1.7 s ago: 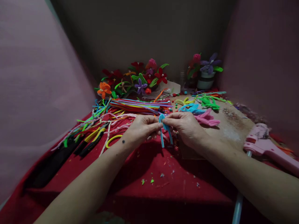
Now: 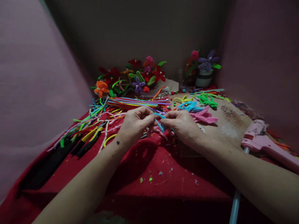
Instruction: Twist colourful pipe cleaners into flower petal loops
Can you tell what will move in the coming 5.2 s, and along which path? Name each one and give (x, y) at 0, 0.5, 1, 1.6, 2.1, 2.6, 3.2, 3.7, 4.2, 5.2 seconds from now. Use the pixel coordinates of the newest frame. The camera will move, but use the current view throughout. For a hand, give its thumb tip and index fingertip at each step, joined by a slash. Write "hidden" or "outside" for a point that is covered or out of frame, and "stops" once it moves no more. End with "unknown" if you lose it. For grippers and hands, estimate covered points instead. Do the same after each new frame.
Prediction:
light blue pipe cleaner: (159, 120) (164, 120) (164, 120) (164, 119) (164, 117) (161, 114) (156, 113) (159, 113) (160, 114) (166, 120)
left hand: (158, 117)/(156, 119) (163, 126)/(162, 131) (164, 121)/(160, 127) (165, 124)/(166, 122) (166, 122)/(166, 124) (161, 119)/(160, 120) (158, 119)/(156, 119) (158, 123)/(158, 121) (161, 123)/(161, 121) (160, 128)/(156, 130)
right hand: (158, 121)/(164, 125) (163, 120)/(167, 123) (161, 120)/(164, 122) (161, 118)/(165, 118) (162, 117)/(165, 118) (163, 116)/(164, 121) (162, 112)/(165, 116) (161, 117)/(162, 122) (161, 119)/(163, 125) (162, 112)/(166, 118)

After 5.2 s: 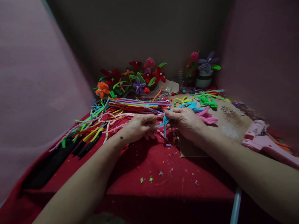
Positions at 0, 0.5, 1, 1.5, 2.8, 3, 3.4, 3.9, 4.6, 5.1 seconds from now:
light blue pipe cleaner: (166, 120) (165, 121) (162, 118) (159, 126) (159, 131) (160, 129) (162, 118) (167, 115) (166, 115) (166, 113)
left hand: (160, 128)/(157, 131) (163, 125)/(161, 126) (160, 121)/(158, 122) (160, 124)/(157, 122) (159, 125)/(158, 128) (159, 123)/(159, 125) (162, 119)/(159, 123) (158, 119)/(158, 121) (169, 128)/(162, 134) (167, 121)/(166, 122)
right hand: (163, 113)/(166, 118) (161, 114)/(164, 121) (158, 122)/(167, 129) (157, 131)/(161, 135) (156, 135)/(164, 137) (157, 132)/(164, 134) (159, 125)/(163, 128) (162, 118)/(166, 121) (164, 118)/(165, 122) (164, 114)/(166, 118)

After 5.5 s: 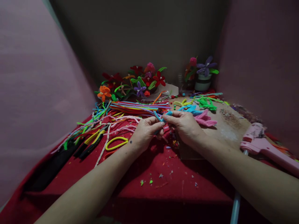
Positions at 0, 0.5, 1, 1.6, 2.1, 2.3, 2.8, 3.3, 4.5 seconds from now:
right hand: (164, 116)/(165, 121) (164, 120)/(165, 117) (163, 118)/(163, 117) (162, 119)/(163, 120) (161, 118)/(163, 119) (164, 119)/(164, 118) (165, 113)/(165, 115) (163, 121)/(165, 122) (166, 114)/(165, 121)

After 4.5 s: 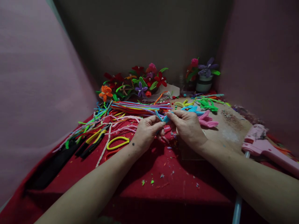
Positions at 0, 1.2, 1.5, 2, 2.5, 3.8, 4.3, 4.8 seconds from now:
light blue pipe cleaner: (165, 118) (168, 117) (168, 117) (167, 118) (169, 117) (165, 95) (188, 104) (192, 101)
left hand: (166, 123)/(166, 127) (162, 121)/(164, 122) (163, 125)/(163, 128) (163, 128)/(162, 132) (165, 124)/(165, 129) (165, 105)/(161, 111) (187, 110)/(182, 110) (186, 104)/(183, 108)
right hand: (167, 114)/(167, 122) (164, 123)/(166, 124) (165, 122)/(164, 125) (166, 123)/(168, 127) (167, 121)/(167, 124) (159, 123)/(161, 131) (158, 139)/(159, 143) (157, 139)/(158, 143)

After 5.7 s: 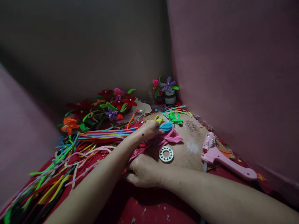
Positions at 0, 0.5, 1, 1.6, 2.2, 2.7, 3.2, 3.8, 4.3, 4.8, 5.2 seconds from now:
bunch of light blue pipe cleaner petals: (165, 127) (162, 118) (162, 124) (159, 123) (161, 125) (161, 126) (162, 128) (162, 128) (162, 125) (164, 128) (162, 123)
left hand: (164, 132)/(158, 133) (158, 124)/(157, 127) (160, 131)/(158, 132) (160, 132)/(155, 133) (163, 135)/(155, 134) (163, 136)/(156, 135) (164, 137)/(158, 137) (162, 136)/(156, 137) (165, 132)/(159, 134) (166, 135)/(159, 136) (164, 132)/(158, 134)

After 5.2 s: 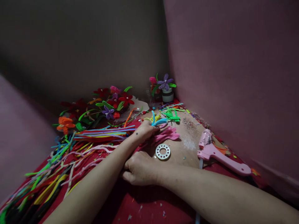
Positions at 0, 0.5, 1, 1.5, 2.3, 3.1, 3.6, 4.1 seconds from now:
bunch of light blue pipe cleaner petals: (159, 121) (166, 125) (165, 126) (167, 131) (170, 139) stops
left hand: (161, 130)/(155, 132) (167, 132)/(162, 131) (162, 132)/(159, 132) (164, 137)/(162, 133) (163, 145)/(162, 136) (155, 130)/(155, 132) (153, 136)/(154, 134) (144, 149)/(146, 152)
right hand: (123, 174)/(126, 174) (120, 179)/(120, 178) (120, 184)/(118, 180) (122, 183)/(118, 182) (121, 180)/(123, 177) (124, 179)/(125, 180) (122, 180)/(128, 181) (124, 187)/(124, 191)

